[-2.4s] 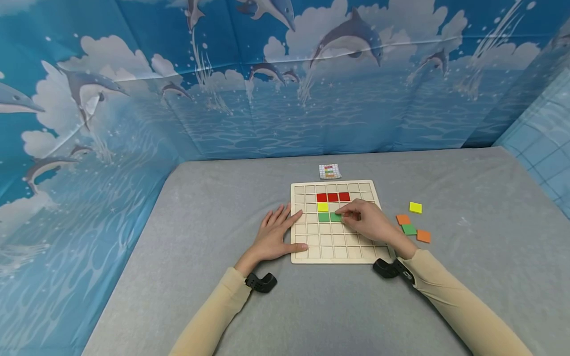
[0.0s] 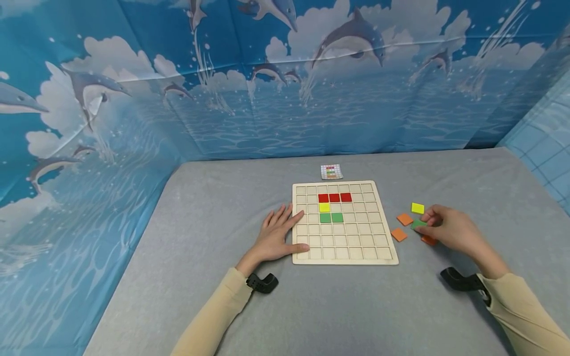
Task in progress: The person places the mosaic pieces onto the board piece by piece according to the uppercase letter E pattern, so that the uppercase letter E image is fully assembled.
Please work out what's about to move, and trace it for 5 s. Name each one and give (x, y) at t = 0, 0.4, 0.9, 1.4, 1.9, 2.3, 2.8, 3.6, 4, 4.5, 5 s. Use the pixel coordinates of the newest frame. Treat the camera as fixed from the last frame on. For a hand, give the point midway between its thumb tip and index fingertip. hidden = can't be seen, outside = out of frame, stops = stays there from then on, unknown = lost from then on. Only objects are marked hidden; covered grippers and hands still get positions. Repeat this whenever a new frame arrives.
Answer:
green square tile: (419, 225) (408, 216) (366, 217) (352, 217) stops
yellow square tile: (418, 208) (418, 208) (418, 208) (418, 208) (418, 208) (418, 208) (418, 208) (416, 206) (416, 206) (413, 207) (360, 216)
right hand: (428, 226) (417, 219) (378, 217) (363, 216) (362, 216) (363, 216) (370, 215) (423, 204) (426, 209) (423, 211) (371, 219)

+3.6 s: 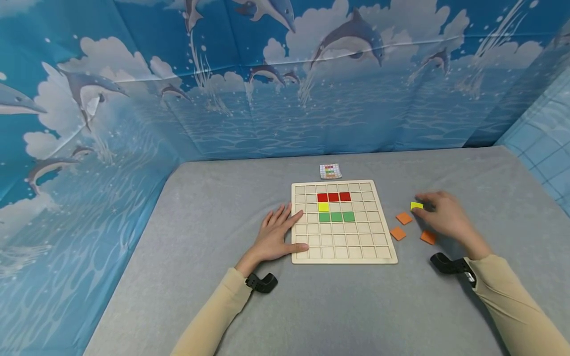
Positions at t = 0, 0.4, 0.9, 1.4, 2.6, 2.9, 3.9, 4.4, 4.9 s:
yellow square tile: (417, 206) (417, 206) (413, 207) (361, 217) (325, 229) stops
right hand: (424, 204) (426, 208) (423, 210) (372, 219) (336, 229) (336, 229) (338, 231) (362, 226) (406, 218)

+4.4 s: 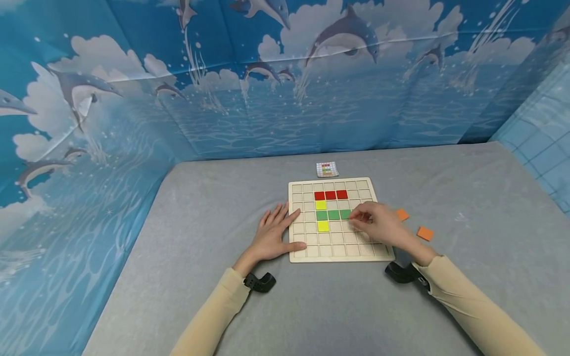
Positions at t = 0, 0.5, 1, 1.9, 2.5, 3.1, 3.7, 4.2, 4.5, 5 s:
orange square tile: (402, 215) (399, 215) (401, 215) (396, 212) (364, 220) (327, 237) stops
right hand: (359, 222) (402, 213) (410, 216) (403, 214) (373, 224) (337, 237) (335, 237) (337, 239) (338, 242) (362, 234)

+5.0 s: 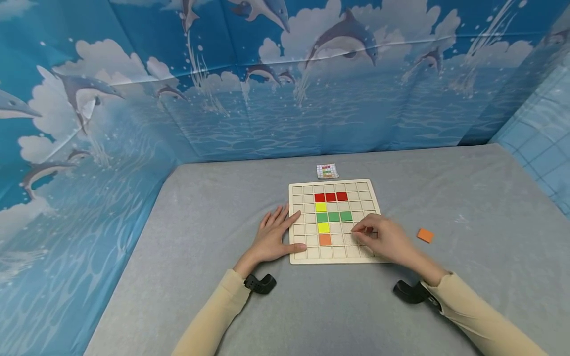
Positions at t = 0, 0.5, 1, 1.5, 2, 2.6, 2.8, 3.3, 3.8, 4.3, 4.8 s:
orange square tile: (395, 231) (395, 231) (395, 230) (395, 232) (395, 233) (395, 229) (394, 226) (362, 229) (337, 236) stops
right hand: (362, 235) (390, 225) (397, 228) (400, 232) (405, 236) (403, 231) (402, 227) (370, 233) (347, 236) stops

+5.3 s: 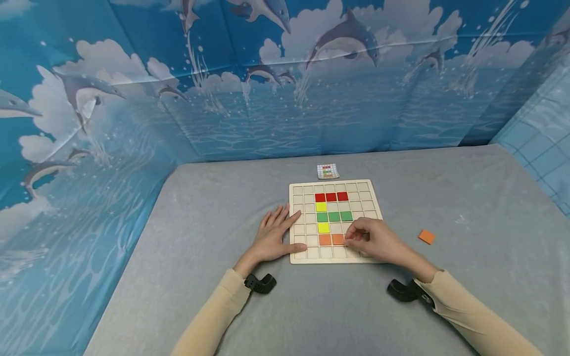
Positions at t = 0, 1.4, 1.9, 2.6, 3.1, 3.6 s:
orange square tile: (427, 236) (427, 235) (419, 229) (365, 231) (350, 236) hidden
right hand: (356, 242) (435, 240) (424, 232) (374, 234) (361, 238) unknown

